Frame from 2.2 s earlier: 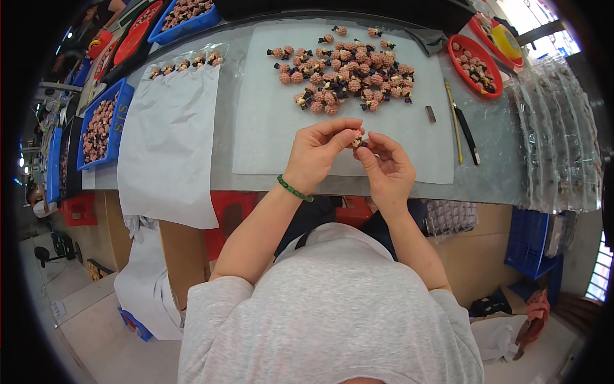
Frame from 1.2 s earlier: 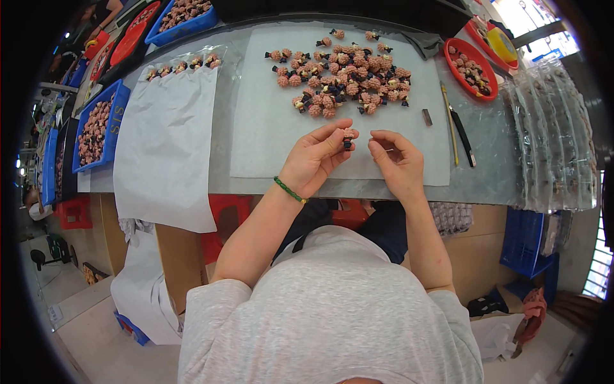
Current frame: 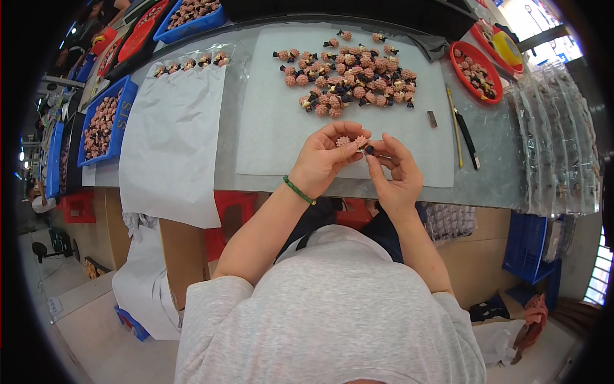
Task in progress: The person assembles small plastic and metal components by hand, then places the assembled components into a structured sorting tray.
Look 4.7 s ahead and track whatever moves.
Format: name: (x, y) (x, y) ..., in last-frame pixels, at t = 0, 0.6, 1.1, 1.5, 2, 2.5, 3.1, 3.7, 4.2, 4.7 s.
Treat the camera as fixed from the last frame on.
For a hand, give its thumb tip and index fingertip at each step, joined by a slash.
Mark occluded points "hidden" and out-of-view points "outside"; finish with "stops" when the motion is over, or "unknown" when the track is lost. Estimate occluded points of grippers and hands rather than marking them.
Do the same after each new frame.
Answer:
pink-haired figurine: (343, 143) hidden hidden hidden hidden (153, 91) stops
pink-haired figurine: (364, 145) (350, 150) (158, 62) (157, 79) hidden hidden hidden hidden hidden hidden
pink-haired figurine: hidden hidden hidden hidden (334, 110) (352, 115) (356, 152) (341, 143) (343, 149) (336, 149)
left hand: (354, 141)/(360, 125) (349, 143)/(355, 127) (169, 64)/(161, 56) (160, 82)/(155, 79) (167, 78)/(152, 79) (305, 127)/(303, 110) (348, 148)/(357, 136) (333, 136)/(341, 128) (339, 137)/(346, 143) (330, 132)/(341, 145)
right hand: (369, 160)/(382, 135) (358, 145)/(355, 137) (343, 155)/(340, 151) (343, 155)/(341, 152) (338, 146)/(338, 138) (362, 125)/(362, 115) (364, 164)/(365, 148) (347, 152)/(349, 140) (351, 158)/(347, 148) (345, 156)/(342, 146)

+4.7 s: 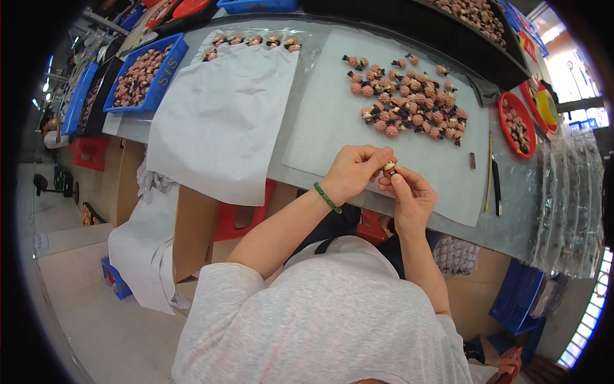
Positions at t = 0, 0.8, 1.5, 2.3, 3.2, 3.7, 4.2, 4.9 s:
pink-haired figurine: hidden hidden (408, 157) (399, 170) (384, 154) (386, 160) (388, 166) (378, 163)
pink-haired figurine: hidden hidden hidden hidden (406, 113) (402, 161) (402, 169) (391, 166)
left hand: (389, 150)/(393, 164) (145, 68)/(149, 65) (386, 158)/(396, 160) (394, 159)/(396, 159) (378, 144)/(387, 139) (394, 149)/(402, 154) (395, 166)/(404, 154) (387, 175)/(391, 153)
right hand: (395, 176)/(394, 166) (434, 173)/(431, 161) (400, 165)/(409, 148) (402, 183)/(410, 168) (407, 114)/(404, 98) (402, 175)/(413, 158) (407, 185)/(419, 168) (409, 166)/(400, 161)

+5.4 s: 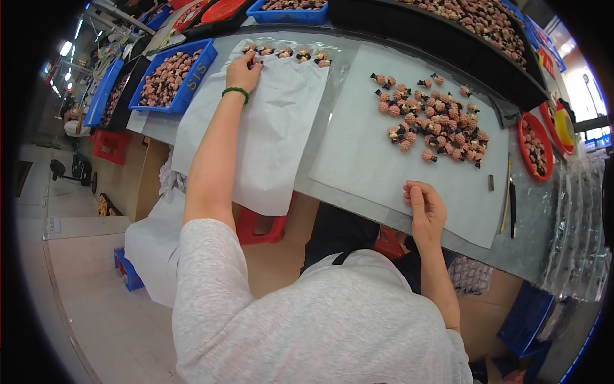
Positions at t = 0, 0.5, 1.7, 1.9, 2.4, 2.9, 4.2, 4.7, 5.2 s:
pink-haired figurine: (429, 156) (407, 145) (419, 188) (416, 187) (416, 187) (403, 179) (410, 184) (401, 193) (415, 164)
pink-haired figurine: hidden hidden (430, 156) (430, 156) (430, 156) (430, 155) (423, 200) (408, 191) (418, 172)
left hand: (260, 64)/(256, 54) (277, 65)/(260, 49) (415, 182)/(422, 175) (412, 179)/(418, 174) (411, 176)/(420, 174) (401, 164)/(410, 164) (415, 181)/(420, 168) (409, 202)/(417, 180) (410, 164)/(414, 150)
right hand: (415, 188)/(408, 183) (406, 156)/(409, 146) (419, 201)/(434, 188) (420, 197)/(429, 186) (415, 200)/(430, 189) (429, 171)/(438, 162) (432, 199)/(432, 192) (417, 183)/(417, 180) (417, 186)/(424, 172)

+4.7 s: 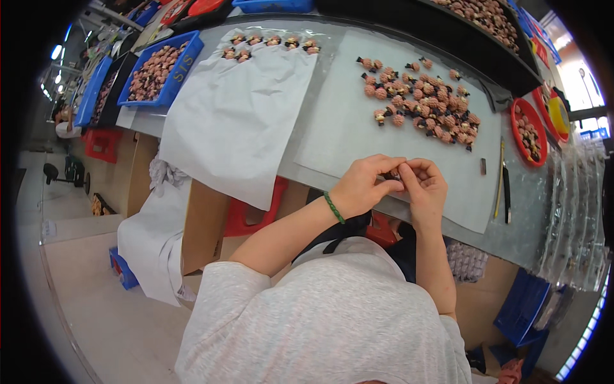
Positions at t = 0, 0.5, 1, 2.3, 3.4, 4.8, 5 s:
pink-haired figurine: (389, 176) (401, 145) (403, 146) hidden (262, 58) stops
pink-haired figurine: (396, 174) (406, 153) (405, 156) hidden hidden hidden hidden
pink-haired figurine: (398, 119) (398, 119) (398, 119) (398, 119) (425, 160) hidden hidden
pink-haired figurine: hidden hidden hidden hidden (415, 130) (414, 171) (415, 175)
left hand: (398, 184)/(405, 162) (397, 146)/(401, 132) (397, 151)/(404, 132) (276, 59)/(254, 45) (407, 149)/(406, 141) (410, 168)/(418, 163) (408, 169)/(418, 161)
right hand: (405, 165)/(405, 162) (405, 168)/(412, 153) (406, 167)/(413, 156) (398, 166)/(398, 153) (424, 170)/(434, 157) (415, 186)/(429, 172) (417, 189)/(440, 170)

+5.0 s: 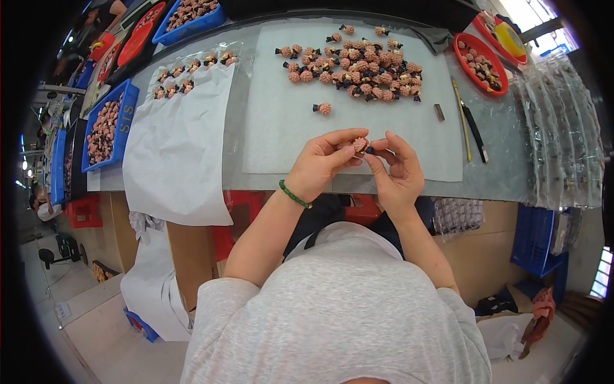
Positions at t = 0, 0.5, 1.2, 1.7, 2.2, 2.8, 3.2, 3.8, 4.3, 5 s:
pink-haired figurine: (363, 146) (353, 143) (203, 77) hidden hidden hidden hidden hidden hidden hidden
pink-haired figurine: (322, 108) (322, 108) (322, 108) (322, 108) (310, 110) (364, 139) (361, 145) (329, 133) (338, 136) (348, 140)
pink-haired figurine: hidden hidden hidden hidden hidden hidden hidden (356, 92) (362, 141) (353, 153)
left hand: (352, 143)/(363, 131) (352, 147)/(352, 125) (209, 80)/(202, 73) (226, 72)/(200, 64) (240, 60)/(219, 40) (351, 134)/(361, 130) (351, 138)/(362, 130) (320, 117)/(334, 115) (351, 131)/(356, 131) (346, 142)/(352, 128)
right hand: (370, 159)/(387, 133) (357, 147)/(360, 134) (364, 143)/(357, 139) (362, 147)/(357, 141) (322, 111)/(316, 98) (370, 145)/(379, 128) (366, 158)/(373, 138) (358, 91)/(359, 80) (364, 149)/(371, 131) (357, 144)/(355, 139)

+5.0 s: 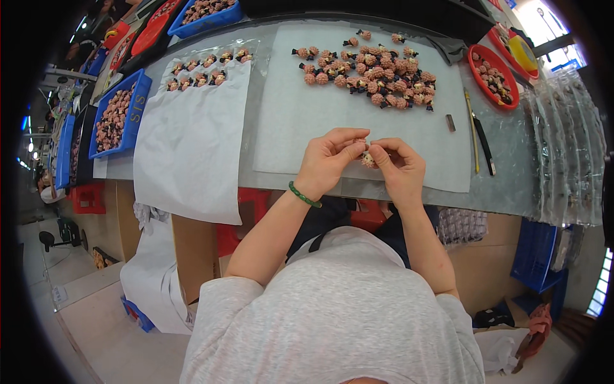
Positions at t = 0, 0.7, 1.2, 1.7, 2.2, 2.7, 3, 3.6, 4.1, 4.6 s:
pink-haired figurine: (365, 146) hidden hidden (240, 76) stops
pink-haired figurine: (367, 158) (249, 65) hidden hidden hidden hidden hidden hidden hidden hidden
pink-haired figurine: hidden hidden hidden (358, 87) (375, 119) (374, 147) (369, 148) (355, 135) (350, 132) (357, 141)
pink-haired figurine: hidden hidden hidden hidden hidden hidden hidden (381, 100) (379, 100) (374, 129)
left hand: (361, 147)/(368, 134) (267, 69)/(259, 54) (265, 76)/(236, 60) (336, 103)/(327, 81) (349, 131)/(349, 127) (366, 144)/(373, 132) (362, 147)/(369, 132) (345, 127)/(351, 122) (342, 121)/(353, 118) (350, 132)/(359, 126)
right hand: (372, 150)/(370, 145) (384, 145)/(370, 144) (368, 146)/(362, 142) (366, 99)/(369, 87) (369, 126)/(373, 106) (378, 158)/(376, 145) (375, 162)/(377, 147) (380, 106)/(384, 91) (385, 110)/(390, 101) (416, 128)/(423, 118)

